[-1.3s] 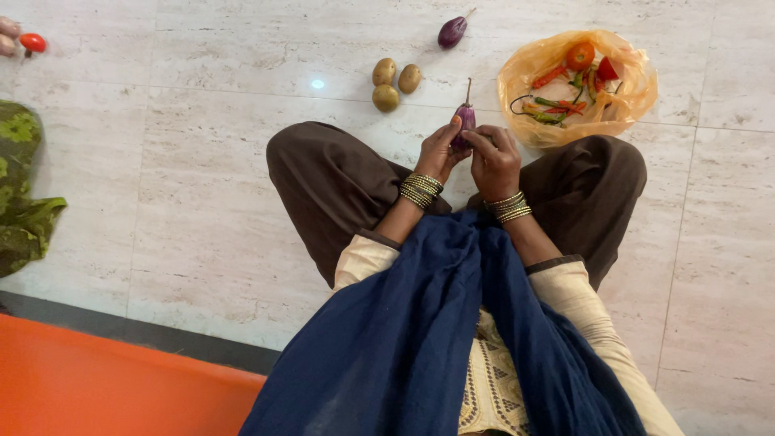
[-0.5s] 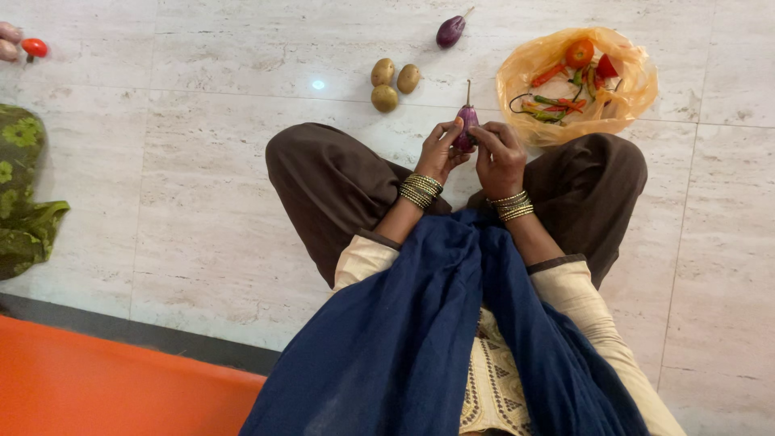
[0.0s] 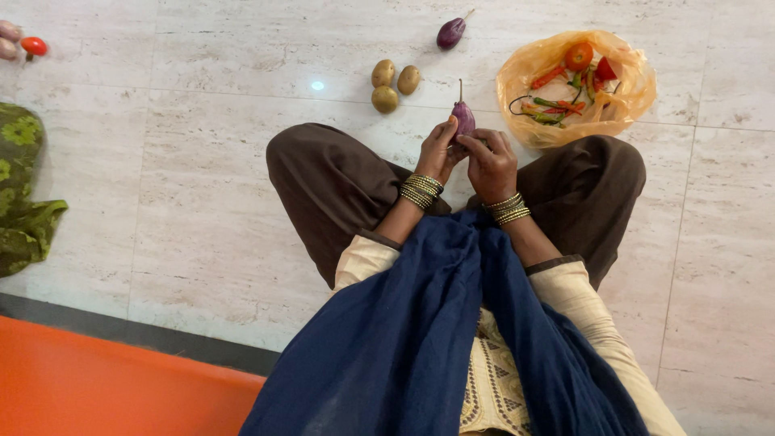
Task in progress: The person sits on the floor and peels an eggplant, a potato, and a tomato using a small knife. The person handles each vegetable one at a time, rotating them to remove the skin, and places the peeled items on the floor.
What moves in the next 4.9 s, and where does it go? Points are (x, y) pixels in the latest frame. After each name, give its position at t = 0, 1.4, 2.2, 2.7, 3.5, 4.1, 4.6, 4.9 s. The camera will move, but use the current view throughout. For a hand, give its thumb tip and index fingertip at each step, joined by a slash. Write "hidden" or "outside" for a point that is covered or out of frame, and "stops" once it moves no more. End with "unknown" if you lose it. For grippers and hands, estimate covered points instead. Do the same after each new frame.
small purple eggplant: (461, 122) (467, 127) (464, 128) (474, 135) (472, 135) (476, 131) (453, 73) (436, 42)
small dark green cloth scrap: hidden hidden hidden (488, 133) (485, 134) (491, 133) (499, 93) (475, 86)
left hand: (450, 119)/(460, 123) (453, 121)/(463, 125) (450, 120)/(464, 126) (462, 126)/(476, 130) (462, 127)/(473, 130) (469, 128)/(474, 130) (470, 92)/(447, 83) (453, 67)/(436, 47)
right hand: (473, 148)/(461, 136) (480, 144)/(469, 132) (479, 145)/(469, 132) (496, 130)/(489, 119) (495, 133)/(487, 122) (497, 131)/(495, 120) (496, 90)/(497, 77) (472, 84)/(472, 72)

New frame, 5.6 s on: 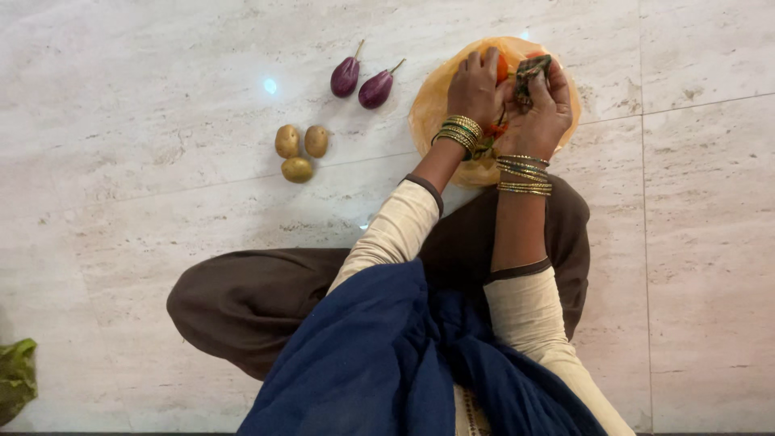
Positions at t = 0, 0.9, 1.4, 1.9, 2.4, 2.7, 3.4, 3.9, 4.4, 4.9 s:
orange-red tomato: (494, 68) (410, 171) (429, 170) (426, 170) (456, 154) (445, 157) (458, 148) (470, 152) (470, 154) (464, 148)
small dark green cloth scrap: (530, 76) (482, 135) (471, 162) (471, 161) (486, 149) (484, 149) (487, 150) (487, 149) (482, 149) (470, 155)
left hand: (505, 83)/(494, 55) (415, 161)/(427, 145) (434, 159)/(441, 144) (433, 157)/(438, 146) (476, 139)/(473, 127) (472, 141)/(470, 130) (467, 142)/(475, 128) (473, 144)/(478, 131) (462, 141)/(472, 137) (454, 135)/(468, 135)
right hand: (541, 74)/(546, 60) (490, 136)/(490, 124) (476, 164)/(478, 152) (467, 160)/(473, 150) (496, 151)/(494, 140) (492, 152)/(494, 139) (498, 155)/(500, 144) (495, 153)/(490, 141) (492, 154)/(487, 143) (480, 163)/(472, 151)

